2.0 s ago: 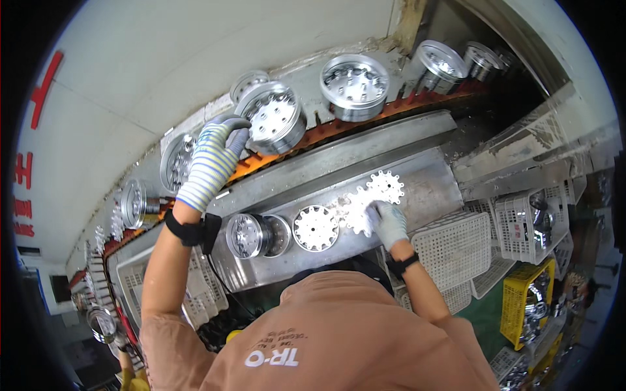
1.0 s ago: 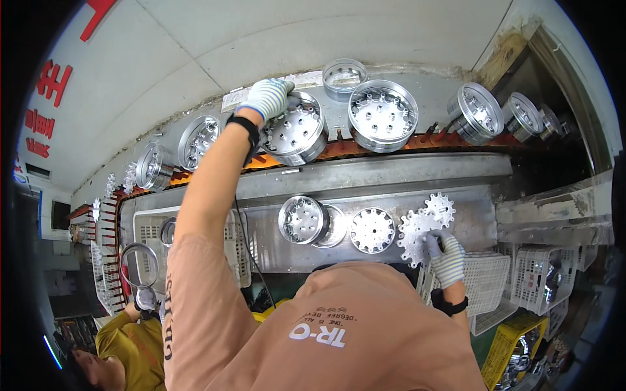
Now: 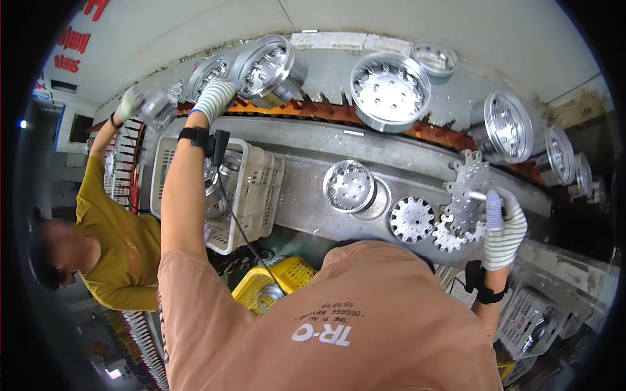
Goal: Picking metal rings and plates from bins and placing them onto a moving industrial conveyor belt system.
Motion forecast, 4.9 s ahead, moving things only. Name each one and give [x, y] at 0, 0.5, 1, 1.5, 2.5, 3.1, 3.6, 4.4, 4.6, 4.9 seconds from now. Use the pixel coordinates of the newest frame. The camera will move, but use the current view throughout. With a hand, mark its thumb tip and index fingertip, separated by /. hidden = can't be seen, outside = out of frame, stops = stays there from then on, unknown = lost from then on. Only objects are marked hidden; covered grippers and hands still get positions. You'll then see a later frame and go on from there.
large toothed metal plate with stem: [468, 193] [456, 204] [437, 197] [435, 207] [438, 198] stops
stack of shiny metal rings: [268, 70] [241, 80] [214, 79] [194, 86] [171, 103] stops
studded metal holder plate: [264, 68] [233, 77] [208, 76] [188, 84] [192, 67] [192, 67] [192, 67] hidden hidden hidden
stack of shiny metal rings: [389, 91] [389, 91] [389, 91] [389, 91] [318, 125] [247, 310] [269, 341] hidden hidden hidden
stack of shiny metal rings: [555, 156] [555, 156] [555, 156] [555, 156] [555, 156] [457, 108] [444, 175] [467, 190] [439, 205] [414, 248]
stack of shiny metal rings: hidden hidden hidden hidden [584, 205] [584, 205] [584, 205] [584, 205] [584, 205] [540, 154]
left hand: [239, 86]/[235, 98] [212, 92]/[209, 104] [191, 95]/[187, 105] [174, 104]/[174, 112] [303, 77]/[301, 70] [237, 314]/[236, 314] [253, 322]/[246, 328] [444, 249]/[442, 232] [421, 234]/[415, 223] [391, 249]/[388, 243]
right hand: [490, 195]/[490, 192] [478, 209]/[480, 203] [459, 201]/[461, 196] [449, 207]/[452, 203] [437, 75]/[438, 70] [465, 91]/[469, 77] [479, 142]/[474, 121] [447, 200]/[435, 198] [492, 182]/[493, 186] [517, 116]/[522, 105]

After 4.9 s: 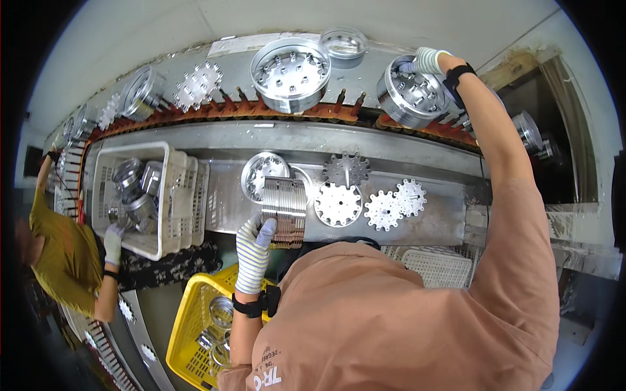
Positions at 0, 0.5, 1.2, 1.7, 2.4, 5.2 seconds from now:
stack of shiny metal rings: [284, 211] [234, 252] hidden hidden hidden hidden
stack of shiny metal rings: [413, 91] [375, 185] [236, 372] [258, 354] hidden hidden
stack of shiny metal rings: [465, 109] [465, 109] [465, 109] [465, 109] [519, 80] hidden
left hand: [273, 219]/[278, 216] [220, 274]/[227, 268] [265, 338]/[242, 327] [241, 345]/[234, 343] [337, 280]/[333, 270] [302, 382]/[294, 373]
right hand: [407, 72]/[416, 63] [425, 135]/[410, 117] [271, 300]/[277, 311] [431, 165]/[432, 156] [502, 58]/[484, 61] [345, 302]/[321, 307]

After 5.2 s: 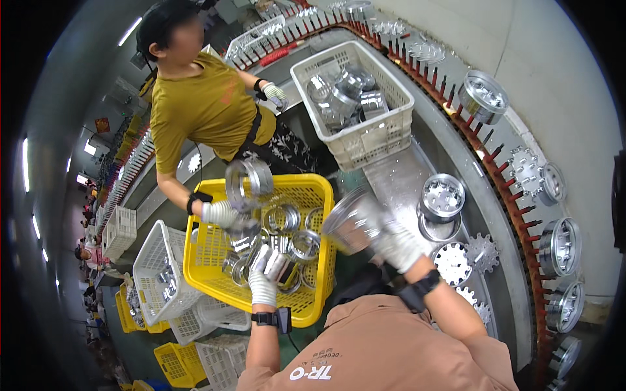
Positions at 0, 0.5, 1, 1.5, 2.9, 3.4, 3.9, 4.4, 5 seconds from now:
stack of shiny metal rings: [354, 221] [315, 260] [315, 257] hidden hidden hidden hidden hidden hidden
stack of shiny metal rings: [560, 246] [560, 246] [557, 205] [534, 157] [534, 284] [535, 302] [507, 317] [502, 312] [380, 334]
stack of shiny metal rings: [565, 305] [565, 305] [565, 305] [565, 305] [565, 305] [579, 231] [571, 234] [418, 237] [306, 343]
left hand: [265, 259]/[270, 251] [292, 258]/[287, 248] [388, 242]/[393, 233] [354, 251]/[359, 246] [495, 140]/[488, 129] [561, 215]/[560, 195] [536, 188]/[552, 184] [405, 278]/[412, 269] [263, 315]/[286, 316]
right hand: [386, 216]/[367, 211] [448, 237]/[445, 229] [533, 202]/[540, 209] [517, 154]/[524, 160] [529, 311]/[539, 306] [530, 324]/[544, 316] [508, 338]/[522, 330] [486, 327]/[482, 327] [393, 344]/[391, 343]

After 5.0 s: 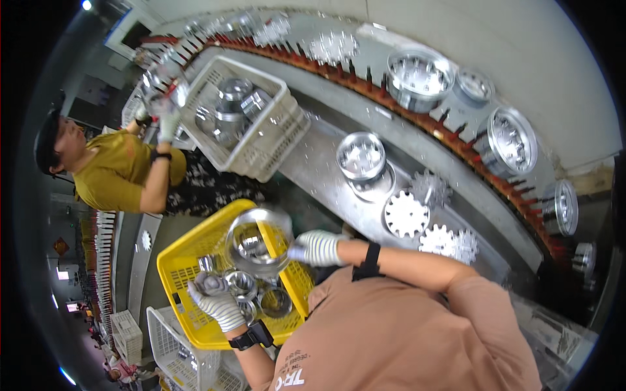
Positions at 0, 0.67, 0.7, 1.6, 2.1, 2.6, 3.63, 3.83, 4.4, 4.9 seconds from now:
large toothed metal plate with stem: [429, 190] [429, 190] [429, 190] [429, 190] [429, 190] [429, 190] [429, 190] [459, 219] [391, 42] [458, 24]
stack of shiny metal rings: [507, 142] [486, 135] [484, 137] [433, 203] [450, 213] [448, 212] [474, 283] [478, 292] [483, 283] [463, 242]
stack of shiny metal rings: [560, 207] [560, 207] [560, 207] [560, 207] [474, 144] [467, 145] [496, 306] [499, 317] [504, 312] [502, 275]
studded metal holder plate: hidden hidden hidden [531, 162] [504, 141] [485, 137] outside stops
left hand: [193, 279]/[207, 272] [444, 161]/[443, 150] [449, 163]/[447, 152] [444, 181]/[447, 168] [467, 168]/[469, 164] [451, 165]/[452, 158] [457, 236]/[439, 227] [454, 234]/[446, 227] [370, 24]/[371, 24] [489, 203]/[477, 178]
right hand: [293, 247]/[303, 251] [488, 95]/[488, 78] [488, 99]/[491, 85] [511, 181]/[515, 181] [552, 178]/[554, 189] [488, 108]/[491, 102] [526, 249]/[529, 235] [521, 275]/[528, 258] [511, 301]/[524, 285] [513, 269]/[521, 252]

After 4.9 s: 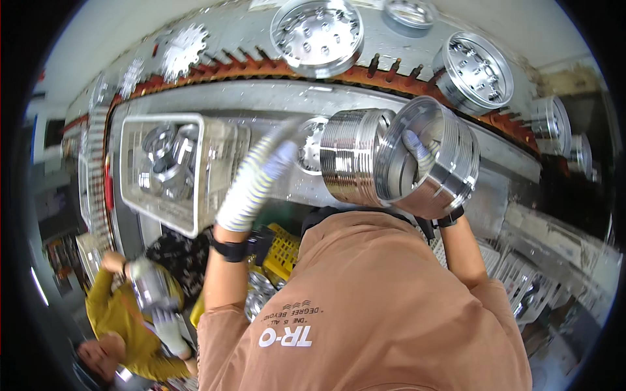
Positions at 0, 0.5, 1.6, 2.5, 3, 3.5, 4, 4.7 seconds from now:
stack of shiny metal rings: [356, 156] [256, 271] hidden hidden hidden hidden hidden hidden
stack of shiny metal rings: [427, 158] [328, 214] hidden hidden hidden hidden hidden hidden
stack of metal rings on studded plate: [473, 73] [473, 73] [398, 42] [246, 1] stops
stack of shiny metal rings: [550, 125] [550, 125] [550, 125] [469, 94] [494, 180] [486, 182] [487, 213] [554, 246]
stack of shiny metal rings: [579, 153] [579, 153] [579, 153] [579, 153] [579, 153] [484, 113] [513, 162] [526, 186]
left hand: [295, 144]/[294, 122] [285, 300]/[282, 292] [389, 96]/[384, 86] [459, 135]/[457, 117] [464, 144]/[472, 155] [488, 151]/[490, 142] [478, 168]/[476, 171] [519, 275]/[504, 231]
right hand: [409, 157]/[406, 139] [356, 196]/[345, 199] [426, 9]/[419, 0] [500, 64]/[500, 56] [532, 166]/[534, 173] [547, 107]/[544, 99] [582, 186]/[588, 170] [543, 230]/[538, 247]

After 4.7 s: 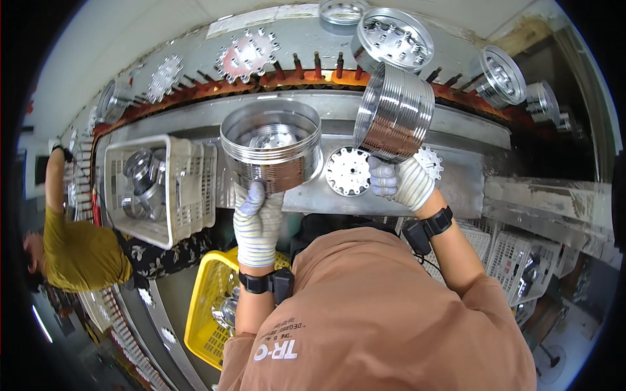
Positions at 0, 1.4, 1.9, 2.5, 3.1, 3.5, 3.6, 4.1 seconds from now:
stack of shiny metal rings: [501, 76] [501, 76] [475, 84] [527, 148] [478, 166] [465, 204] [458, 217] [389, 318]
stack of shiny metal rings: [541, 103] [541, 103] [541, 103] [541, 103] [488, 108] [507, 140] [500, 151] [456, 122]
left hand: [257, 187]/[246, 155] [365, 261]/[365, 253] [466, 105]/[463, 86] [360, 130]/[380, 125] [478, 122]/[474, 110] [448, 170]/[443, 166] [433, 194]/[430, 188] [368, 343]/[354, 326]
right hand: [386, 143]/[377, 163] [413, 247]/[406, 235] [494, 58]/[484, 40] [537, 123]/[536, 115] [540, 92]/[535, 83] [563, 155]/[565, 140] [556, 157]/[556, 143] [477, 181]/[470, 166]

